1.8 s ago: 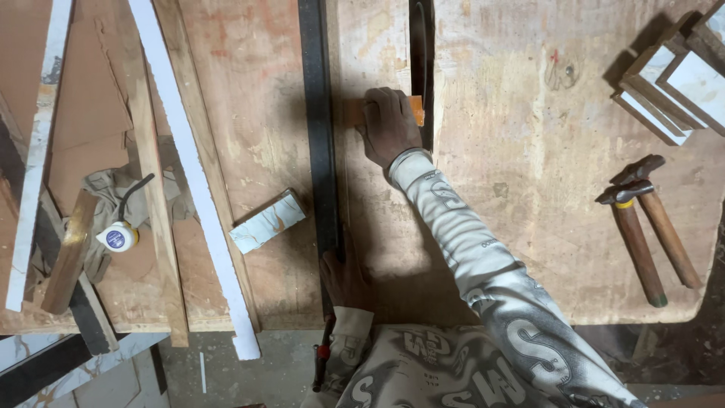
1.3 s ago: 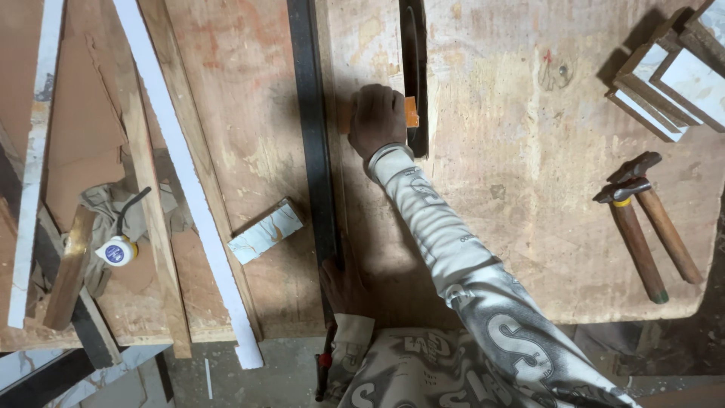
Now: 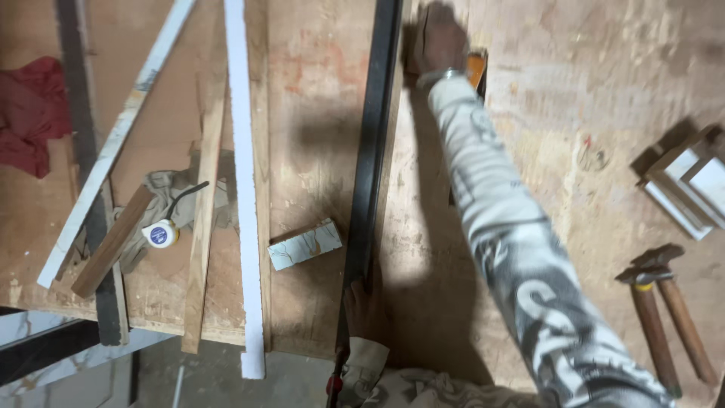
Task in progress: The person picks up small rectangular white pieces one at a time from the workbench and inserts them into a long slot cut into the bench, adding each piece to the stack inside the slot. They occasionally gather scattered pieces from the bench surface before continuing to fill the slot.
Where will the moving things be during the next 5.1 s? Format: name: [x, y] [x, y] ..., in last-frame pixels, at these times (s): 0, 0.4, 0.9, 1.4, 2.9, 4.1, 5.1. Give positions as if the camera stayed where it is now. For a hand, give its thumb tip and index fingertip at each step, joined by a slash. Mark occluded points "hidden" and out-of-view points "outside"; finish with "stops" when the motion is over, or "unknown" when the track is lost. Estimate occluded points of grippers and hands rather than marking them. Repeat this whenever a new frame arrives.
orange wood-grain block: [467, 66] [439, 74] [426, 98] [298, 251] [320, 250] stops
white marble-patterned block: hidden hidden hidden hidden [443, 271] [428, 202] [428, 160]
left hand: [381, 303]/[372, 265] [380, 288]/[374, 253] [380, 289]/[377, 246] [391, 260]/[379, 244] [432, 275]/[442, 251] [429, 178]/[422, 181] [426, 142]/[423, 140]
right hand: [425, 9]/[427, 16] [410, 117]/[438, 66] [407, 125]/[431, 87] [332, 248]/[299, 218] [446, 280]/[456, 260] [515, 291]/[518, 281] [518, 307]/[523, 299]

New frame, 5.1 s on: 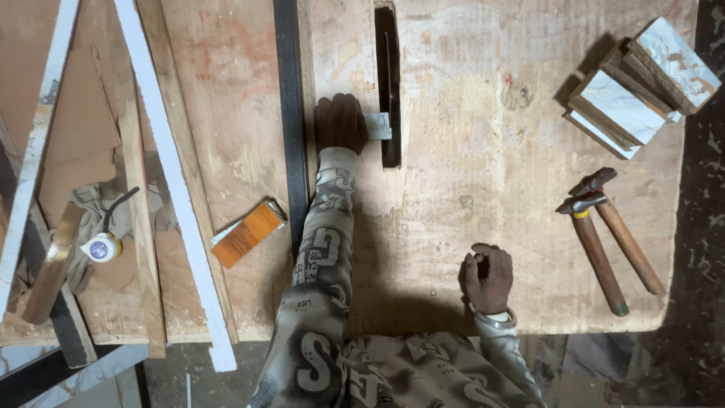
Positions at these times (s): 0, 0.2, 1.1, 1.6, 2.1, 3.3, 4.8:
white marble-patterned block: [360, 126] [360, 114] [234, 98] [198, 233] [210, 225] stops
white marble-patterned block: hidden hidden hidden [499, 131] [356, 195] [363, 141] [352, 8]
left hand: [356, 109]/[353, 107] [354, 89]/[351, 89] [220, 79]/[211, 86] [237, 198]/[240, 198] [400, 201]/[393, 193] [358, 133]/[355, 128] outside
right hand: [471, 256]/[475, 247] [472, 257]/[475, 249] [556, 174]/[581, 158] [508, 128]/[526, 126] [424, 232]/[433, 215] [452, 247]/[455, 244] [453, 255]/[455, 252]

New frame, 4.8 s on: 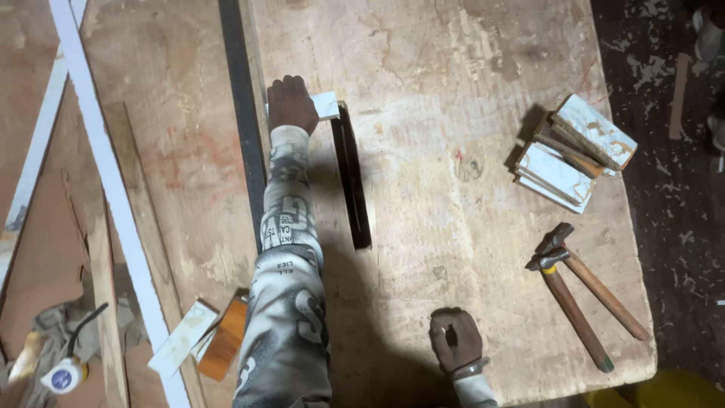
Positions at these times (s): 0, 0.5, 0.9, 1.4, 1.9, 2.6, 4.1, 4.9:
white marble-patterned block: [308, 108] [177, 239] [196, 308] [192, 314] stops
white marble-patterned block: hidden hidden hidden [343, 294] [340, 293] [334, 241] [279, 60] [134, 325]
left hand: [309, 98]/[302, 87] [167, 231]/[167, 239] [185, 310]/[180, 312] [383, 275]/[366, 273] [364, 284]/[355, 280] [334, 227]/[328, 227] [275, 39]/[268, 41] [302, 319]/[303, 316]
right hand: [437, 324]/[438, 321] [512, 271]/[530, 254] [535, 109]/[606, 63] [368, 290]/[375, 279] [383, 322]/[386, 298] [409, 319]/[404, 313] [412, 322]/[411, 319] [430, 263]/[440, 255]

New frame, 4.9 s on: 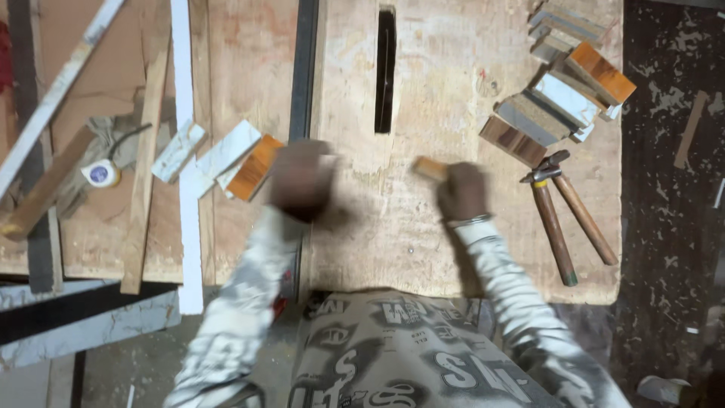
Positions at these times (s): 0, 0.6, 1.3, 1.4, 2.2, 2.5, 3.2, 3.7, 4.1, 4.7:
glossy orange-brown block: [433, 170] [359, 216] [357, 154] [358, 149] [355, 103] [358, 41] [267, 109] [181, 174] stops
dark brown wood-grain block: [512, 139] [512, 139] [512, 139] [512, 139] [512, 139] [512, 139] [480, 152] [359, 183] [354, 180] [355, 134]
left hand: [327, 166]/[328, 166] [364, 197]/[356, 199] [363, 140]/[357, 140] [362, 137]/[357, 137] [368, 94]/[354, 92] [365, 26]/[357, 20] [199, 106]/[191, 102] [372, 173]/[364, 167] [357, 171]/[354, 167] [356, 122]/[349, 125]
right hand: [437, 187]/[447, 181] [371, 235]/[385, 208] [401, 217]/[407, 207] [401, 217]/[407, 209] [406, 222]/[413, 217] [407, 223]/[412, 218] [457, 165]/[475, 142] [391, 210]/[399, 186] [407, 224]/[412, 208] [420, 229]/[418, 221]

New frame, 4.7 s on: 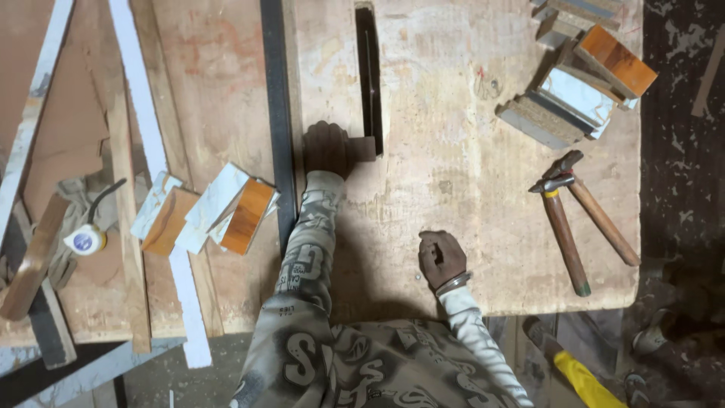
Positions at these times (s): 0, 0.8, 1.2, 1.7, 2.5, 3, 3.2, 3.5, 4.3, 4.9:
dark brown wood-grain block: [346, 148] [339, 98] [334, 4] [196, 144] [190, 188] stops
white marble-patterned block: hidden hidden hidden [509, 70] [368, 207] [351, 185] [347, 168] [346, 138] [335, 72] outside
left hand: [344, 133]/[337, 138] [340, 87]/[331, 88] outside [177, 126]/[171, 127] [378, 204]/[371, 197] [354, 170]/[350, 170] [352, 150]/[346, 152] [347, 122]/[343, 124] [342, 49]/[338, 49] outside
right hand: [426, 244]/[423, 236] [430, 250]/[429, 243] [430, 251]/[429, 245] [479, 134]/[495, 129] [381, 228]/[375, 210] [380, 209]/[385, 194] [420, 212]/[422, 207] [435, 221]/[434, 218] [440, 222]/[439, 221] [445, 216]/[444, 216]

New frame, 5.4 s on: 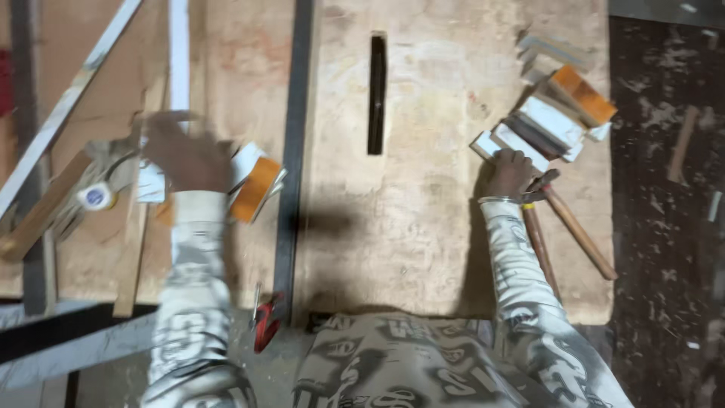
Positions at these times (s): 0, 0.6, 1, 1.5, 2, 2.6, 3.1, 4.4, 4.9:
white marble-patterned block: [152, 172] [134, 173] [134, 173] [134, 173] hidden hidden hidden hidden hidden
white laminated block: [515, 145] [396, 196] [364, 206] [346, 196] [344, 170] [343, 144] [352, 113] [269, 155] [165, 181]
white laminated block: [491, 147] [491, 147] [491, 147] [491, 147] [491, 147] [491, 147] [491, 147] [496, 156] [399, 214]
left hand: [211, 137]/[200, 127] [400, 213]/[398, 207] [364, 191]/[360, 190] [362, 188]/[356, 185] [353, 157]/[346, 158] [352, 131]/[344, 131] [348, 96]/[343, 98] [263, 138]/[263, 142] [289, 176]/[290, 177]
right hand: [495, 160]/[499, 156] [407, 210]/[416, 192] [372, 223]/[381, 195] [365, 216]/[374, 196] [419, 223]/[424, 216] [429, 228]/[429, 225] [434, 229]/[434, 228] [476, 181]/[496, 159] [411, 225]/[410, 210]

